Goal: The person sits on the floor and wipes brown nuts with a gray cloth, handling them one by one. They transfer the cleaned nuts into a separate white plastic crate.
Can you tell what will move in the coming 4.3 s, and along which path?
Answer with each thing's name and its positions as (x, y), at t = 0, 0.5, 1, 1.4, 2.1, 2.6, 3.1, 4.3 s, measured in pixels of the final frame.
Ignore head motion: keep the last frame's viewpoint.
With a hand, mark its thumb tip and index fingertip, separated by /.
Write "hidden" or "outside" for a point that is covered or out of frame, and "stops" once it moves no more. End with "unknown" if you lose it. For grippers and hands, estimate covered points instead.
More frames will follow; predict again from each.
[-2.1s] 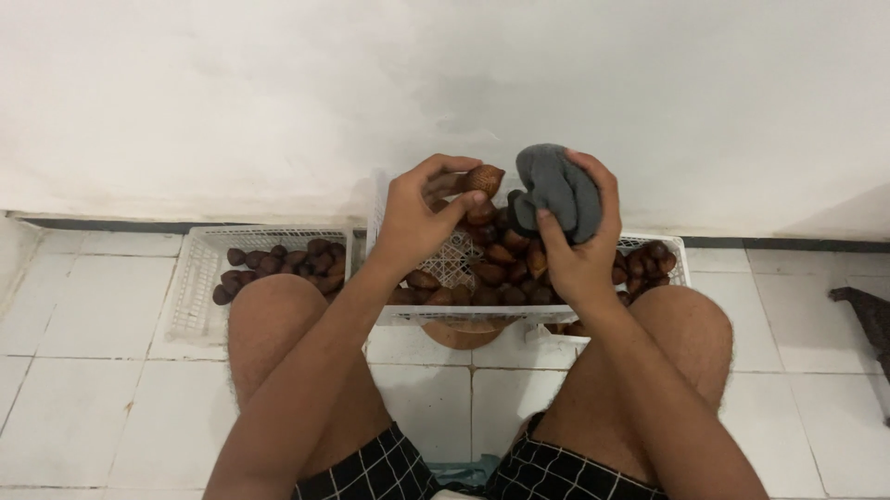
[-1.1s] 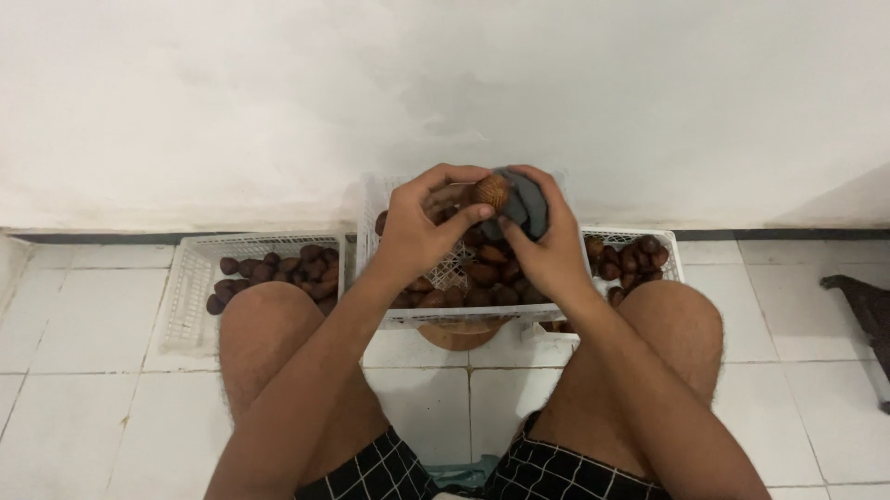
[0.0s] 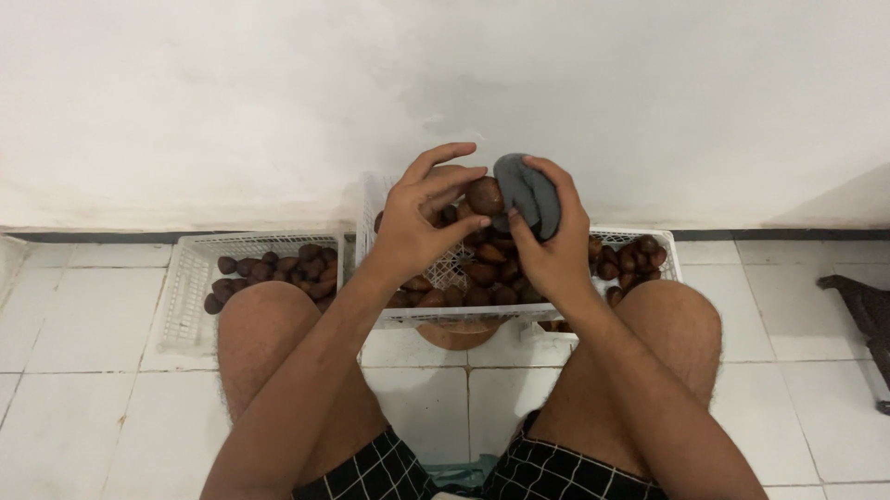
left hand: (495, 222)/(488, 172) (488, 214)/(482, 168) (481, 210)/(479, 165) (478, 213)/(476, 165) (480, 219)/(481, 170) (478, 210)/(471, 163) (474, 215)/(469, 168) (474, 216)/(471, 171)

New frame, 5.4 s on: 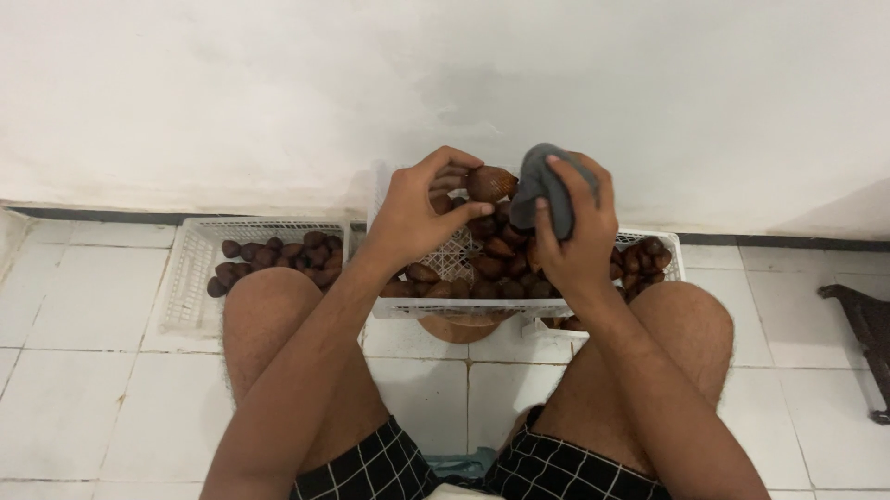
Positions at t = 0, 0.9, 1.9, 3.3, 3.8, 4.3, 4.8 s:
gray cloth: (545, 189) (537, 191) (522, 210) (541, 195) (538, 200) (531, 204) (530, 211)
handful of brown nuts: (488, 185) (487, 191) (475, 199) (498, 194) (494, 205) stops
left hand: (487, 208)/(483, 164) (490, 214)/(492, 168) (491, 217)/(497, 178) (501, 215)/(485, 185) (495, 225)/(501, 181) (490, 219)/(481, 183) (501, 227)/(498, 187)
right hand: (545, 194)/(551, 156) (543, 191)/(540, 151) (514, 219)/(511, 180) (537, 189)/(536, 154) (542, 196)/(538, 161) (530, 199)/(526, 165) (525, 209)/(521, 174)

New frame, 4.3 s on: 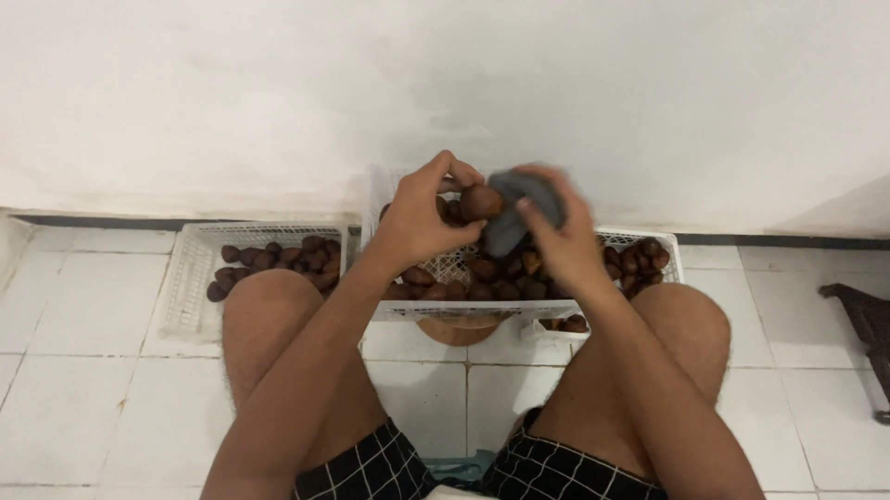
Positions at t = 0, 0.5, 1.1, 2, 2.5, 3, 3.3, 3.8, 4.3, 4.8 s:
gray cloth: (521, 207) (521, 215) (542, 205) (517, 196) (491, 219) (506, 218) (493, 242) (486, 250) (455, 254) (438, 254)
handful of brown nuts: (480, 204) (480, 211) (474, 202) (479, 212) (509, 195) (549, 217) (534, 220) (521, 229) (492, 253) (478, 246)
left hand: (480, 223)/(471, 187) (491, 230)/(488, 191) (487, 222)/(492, 177) (492, 237)/(482, 180) (487, 179)/(460, 185) (504, 215)/(495, 180) (504, 231)/(473, 198) (484, 218)/(461, 209) (458, 244)/(441, 220) (438, 236)/(429, 214)
right hand: (520, 202)/(516, 169) (516, 212)/(512, 178) (535, 222)/(537, 188) (491, 233)/(483, 182) (500, 212)/(508, 171) (525, 224)/(531, 189) (528, 235)/(534, 199) (507, 239)/(521, 202) (474, 266)/(479, 229) (470, 261)/(477, 221)

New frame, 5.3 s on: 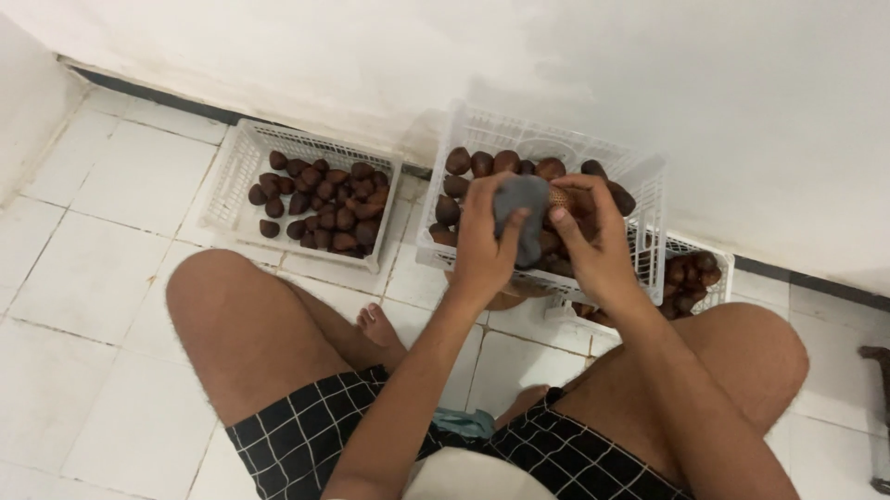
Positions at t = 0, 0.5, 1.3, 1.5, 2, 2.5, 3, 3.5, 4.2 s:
gray cloth: (520, 214) (538, 209) (511, 215) (520, 222) (512, 217) (529, 227) (520, 233) (525, 217) (421, 202)
handful of brown nuts: (567, 203) (573, 214) (559, 217) (563, 202) (551, 241) (585, 192) (560, 214) (545, 188) (455, 201)
left hand: (522, 201)/(514, 171) (539, 204)/(537, 167) (518, 194)/(511, 172) (529, 195)/(525, 167) (519, 196)/(516, 175) (530, 205)/(525, 177) (531, 206)/(535, 183) (515, 193)/(511, 167) (431, 199)/(407, 153)
right hand: (551, 203)/(552, 179) (549, 221)/(549, 187) (553, 228)/(562, 192) (543, 220)/(563, 176) (539, 256)/(538, 219) (571, 210)/(595, 157) (548, 233)/(565, 186) (542, 209)/(546, 192) (417, 210)/(411, 141)

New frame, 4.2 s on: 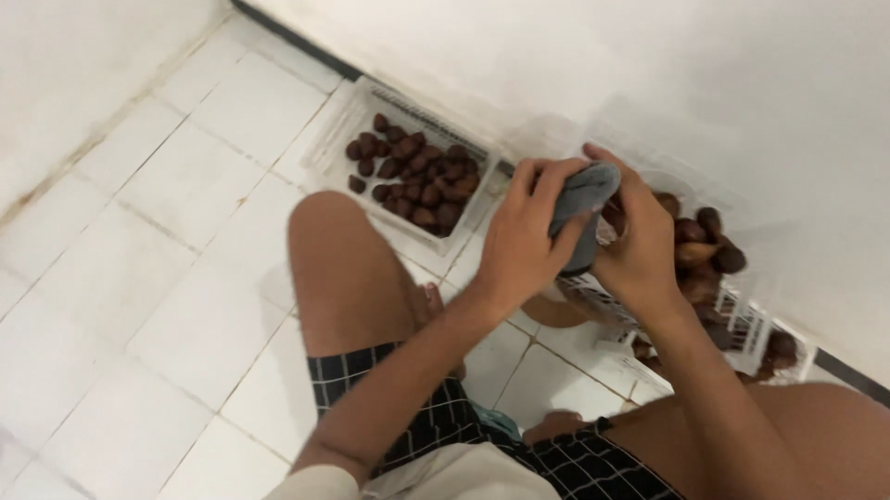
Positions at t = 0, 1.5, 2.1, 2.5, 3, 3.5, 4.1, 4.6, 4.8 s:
gray cloth: (581, 208) (463, 133) (757, 196) (871, 215) outside (837, 231) (783, 246) (832, 221) (789, 226)
handful of brown nuts: hidden hidden hidden hidden (668, 237) (739, 218) (728, 235) (754, 208) (718, 201)
left hand: (590, 207)/(588, 158) (471, 122)/(464, 105) (608, 205)/(610, 178) (678, 270)/(683, 251) (678, 269)/(671, 243) (759, 249)/(776, 217) (725, 261)/(712, 219) (753, 220)/(746, 188) (764, 226)/(769, 186)
right hand: (566, 214)/(592, 147) (474, 160)/(479, 132) (783, 202)/(773, 172) (883, 211)/outside outside (800, 256)/(850, 210) (779, 254)/(805, 209) (820, 234)/(860, 186) (753, 239)/(763, 229)

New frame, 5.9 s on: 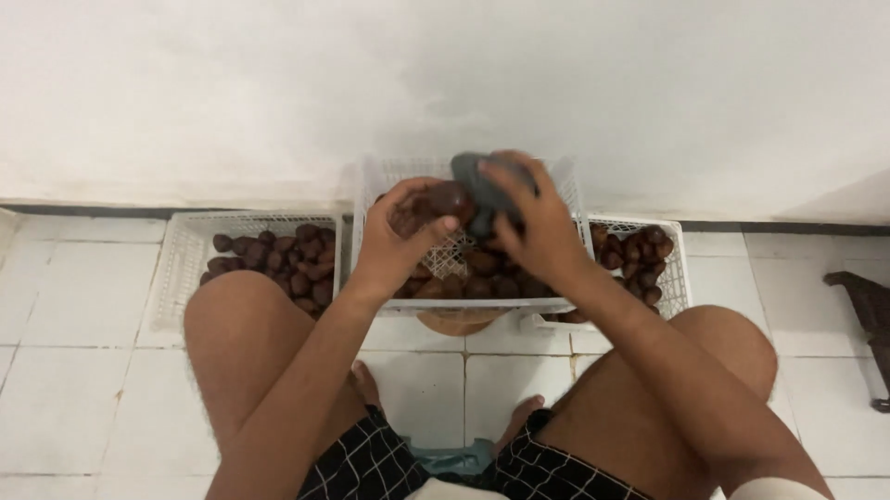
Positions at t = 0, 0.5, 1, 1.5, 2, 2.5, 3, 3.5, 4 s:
gray cloth: (494, 190) (474, 205) (490, 193) (490, 194) (506, 175) (488, 208) (483, 207) (480, 233) (513, 177)
handful of brown nuts: (441, 200) (423, 214) (429, 201) (448, 209) (460, 203) (441, 220) (429, 191) (434, 211) (462, 208)
left hand: (464, 220)/(448, 182) (460, 214)/(460, 187) (461, 205)/(453, 175) (448, 194)/(457, 175) (458, 219)/(455, 174) (473, 245)/(473, 183) (452, 209)/(448, 174) (458, 228)/(459, 186) (459, 228)/(456, 189)
right hand: (500, 210)/(479, 166) (471, 241)/(450, 206) (489, 216)/(496, 159) (489, 222)/(473, 174) (501, 203)/(492, 149) (477, 242)/(464, 199) (475, 229)/(476, 172) (484, 244)/(463, 225) (516, 208)/(489, 155)

